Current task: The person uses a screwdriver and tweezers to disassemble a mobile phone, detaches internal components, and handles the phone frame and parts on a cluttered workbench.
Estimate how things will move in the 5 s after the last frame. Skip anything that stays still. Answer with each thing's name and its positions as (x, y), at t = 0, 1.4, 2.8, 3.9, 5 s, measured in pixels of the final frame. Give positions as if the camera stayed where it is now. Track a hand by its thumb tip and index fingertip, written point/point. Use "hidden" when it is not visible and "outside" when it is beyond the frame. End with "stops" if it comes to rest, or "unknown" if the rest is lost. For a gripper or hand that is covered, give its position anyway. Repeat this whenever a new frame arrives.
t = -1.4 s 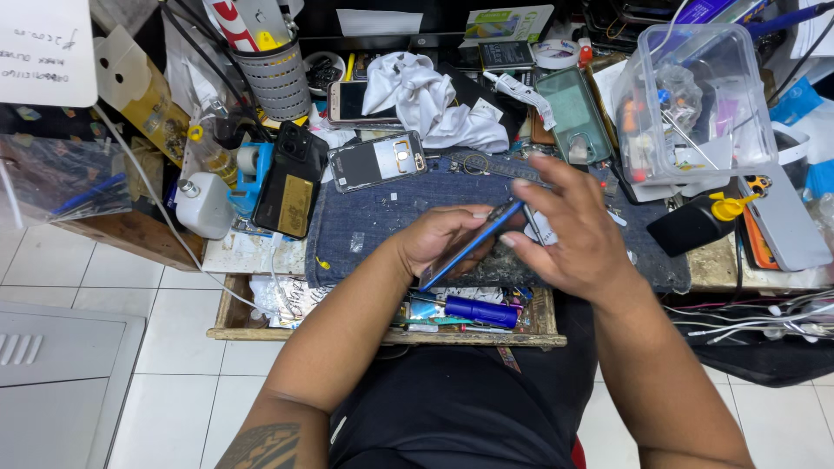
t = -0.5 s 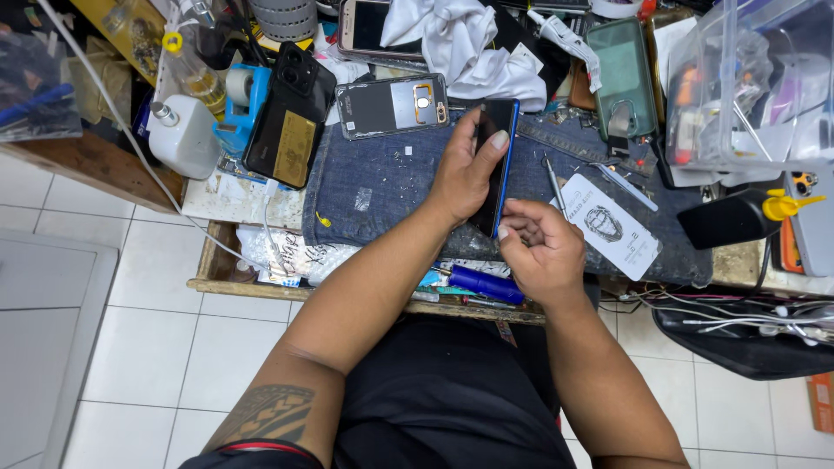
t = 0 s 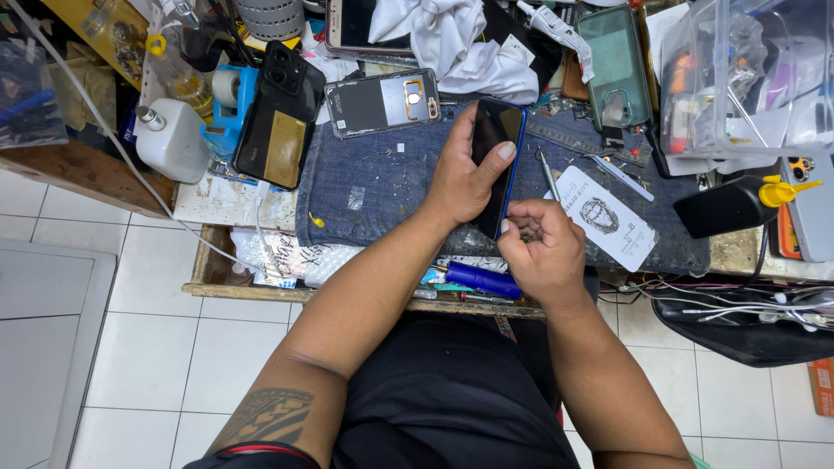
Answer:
blue-framed smartphone: (498, 167) (515, 169) (540, 200) (521, 214) (507, 211)
left hand: (513, 149)/(495, 105) (539, 183)/(507, 103) (529, 225)/(563, 155) (516, 234)/(510, 182) (507, 239)/(526, 149)
right hand: (504, 222)/(516, 209) (557, 143)/(570, 139) (566, 182)/(578, 171) (541, 246)/(558, 240) (536, 233)/(544, 221)

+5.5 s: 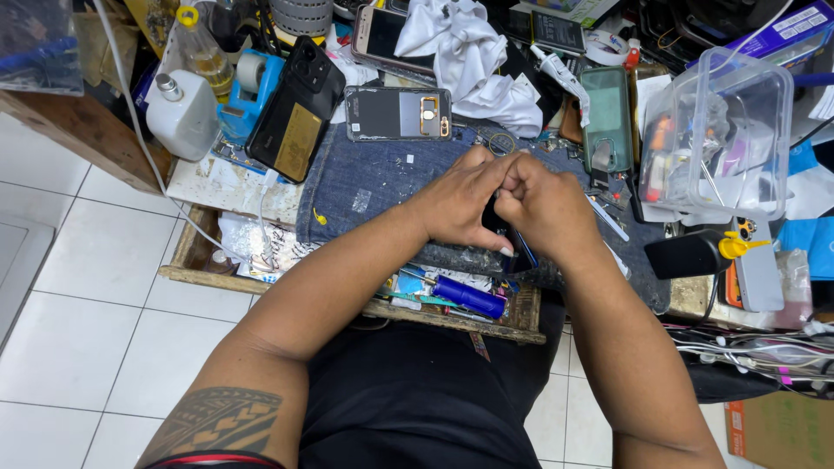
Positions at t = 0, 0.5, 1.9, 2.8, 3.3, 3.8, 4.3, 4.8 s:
blue-framed smartphone: (511, 234) (503, 177) (531, 175) (542, 196) (531, 194) (518, 170) (519, 174) (531, 198)
left hand: (502, 253)/(525, 148) (520, 205)/(475, 116) (525, 218)/(549, 107) (524, 238)/(570, 142) (510, 236)/(551, 133) (508, 202)/(505, 88) (529, 221)/(526, 114) (525, 247)/(543, 140)
right hand: (500, 195)/(512, 184) (526, 167)/(538, 168) (549, 181)/(575, 148) (570, 191)/(583, 183) (560, 184)/(573, 166) (536, 187)/(556, 154) (535, 186)/(563, 149) (557, 219)/(568, 196)

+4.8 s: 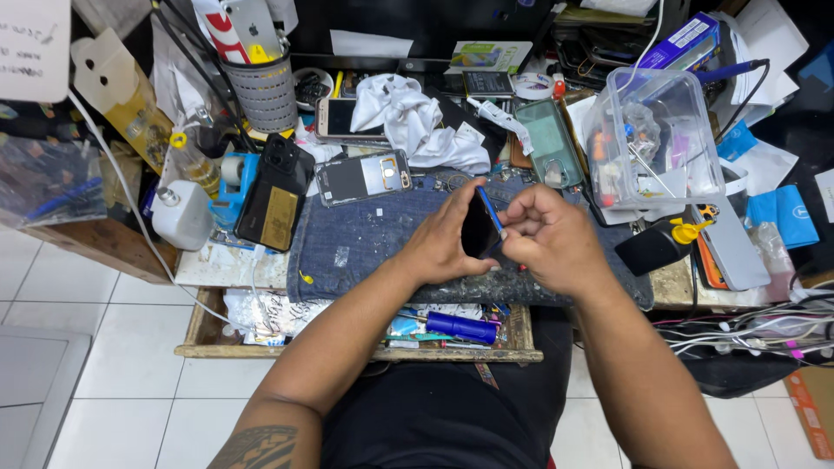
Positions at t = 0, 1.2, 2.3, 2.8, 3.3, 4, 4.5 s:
blue-framed smartphone: (482, 225) (487, 231) (409, 239) (429, 243) (427, 248) stops
silver precision screwdriver with red cap: (512, 250) (512, 250) (503, 239) (490, 220) (482, 233) (496, 231) (491, 231)
left hand: (492, 269)/(479, 176) (494, 275)/(478, 181) (383, 234)/(439, 180) (386, 203)/(457, 191) (381, 202)/(460, 193) (379, 202)/(462, 196) (382, 206)/(464, 200)
right hand: (506, 237)/(510, 216) (485, 194)/(491, 187) (507, 255)/(522, 252) (498, 236)/(504, 214) (486, 246)/(497, 230) (500, 240)/(512, 229) (495, 245)/(500, 229)

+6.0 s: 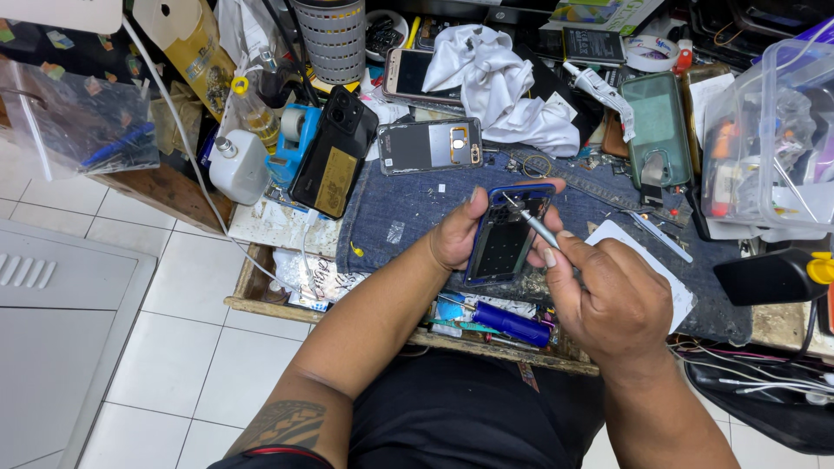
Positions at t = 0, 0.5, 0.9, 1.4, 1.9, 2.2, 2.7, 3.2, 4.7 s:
silver precision screwdriver with red cap: (542, 231) (544, 232) (544, 232) (548, 232) (557, 239) (558, 236) (558, 227) (560, 215) (559, 213)
left hand: (475, 191)/(555, 187) (478, 195)/(555, 183) (477, 193)/(555, 184) (481, 197)/(553, 185) (482, 200)/(553, 182) (480, 195)/(552, 183) (480, 180)/(557, 193) (481, 177)/(552, 211) (477, 176)/(558, 194)
right hand: (548, 251)/(562, 236) (550, 249)/(563, 236) (552, 250)/(565, 236) (554, 251)/(565, 237) (554, 251)/(570, 233) (552, 246)/(572, 227) (550, 235)/(565, 215) (553, 225)/(563, 197) (565, 222)/(567, 203)

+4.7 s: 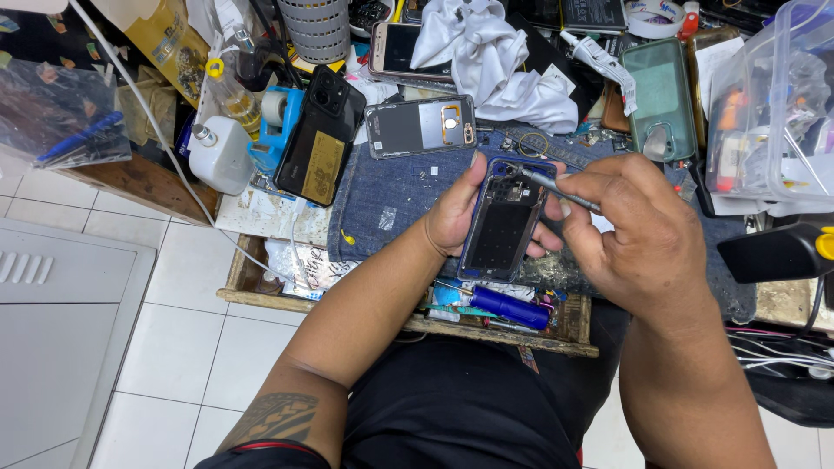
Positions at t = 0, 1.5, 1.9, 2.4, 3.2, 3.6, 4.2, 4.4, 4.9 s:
blue-framed smartphone: (504, 221) (552, 203) (573, 237) (586, 271) (568, 260) (550, 250) (547, 241) stops
silver precision screwdriver with red cap: (560, 191) hidden (569, 206) stops
left hand: (472, 151)/(560, 169) (560, 252)/(562, 146) (571, 279)/(598, 188) (576, 300)/(619, 228) (561, 296)/(622, 276) (544, 274)/(555, 207) (544, 277)/(575, 173) (549, 272)/(570, 166) (549, 273)/(557, 147)
right hand: (567, 200)/(569, 180) (577, 229)/(601, 217) (604, 260)/(621, 241) (617, 257)/(631, 247) (617, 292)/(632, 269) (581, 294)/(589, 269) (561, 256)/(569, 234) (559, 238)/(564, 217) (554, 223)/(558, 202)

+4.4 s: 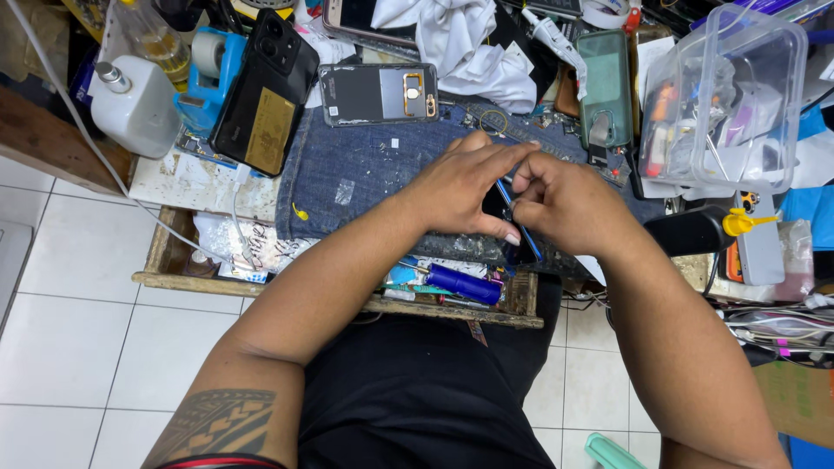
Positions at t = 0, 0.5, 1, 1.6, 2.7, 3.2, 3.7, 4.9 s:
blue-framed smartphone: (513, 221) (511, 216) (513, 214) (513, 217) (515, 223) (515, 227) (513, 226) (507, 168)
left hand: (511, 247)/(534, 141) (510, 248)/(523, 121) (506, 243)/(533, 141) (500, 241)/(518, 166) (502, 241)/(501, 190) (502, 242)/(497, 191) (498, 241)/(495, 189) (511, 225)/(522, 118)
right hand: (521, 213)/(525, 193) (516, 198)/(520, 178) (518, 233)/(519, 221) (551, 245)/(527, 224) (535, 258)/(557, 261) (539, 263)/(557, 262) (537, 257)/(551, 247) (560, 181)/(551, 151)

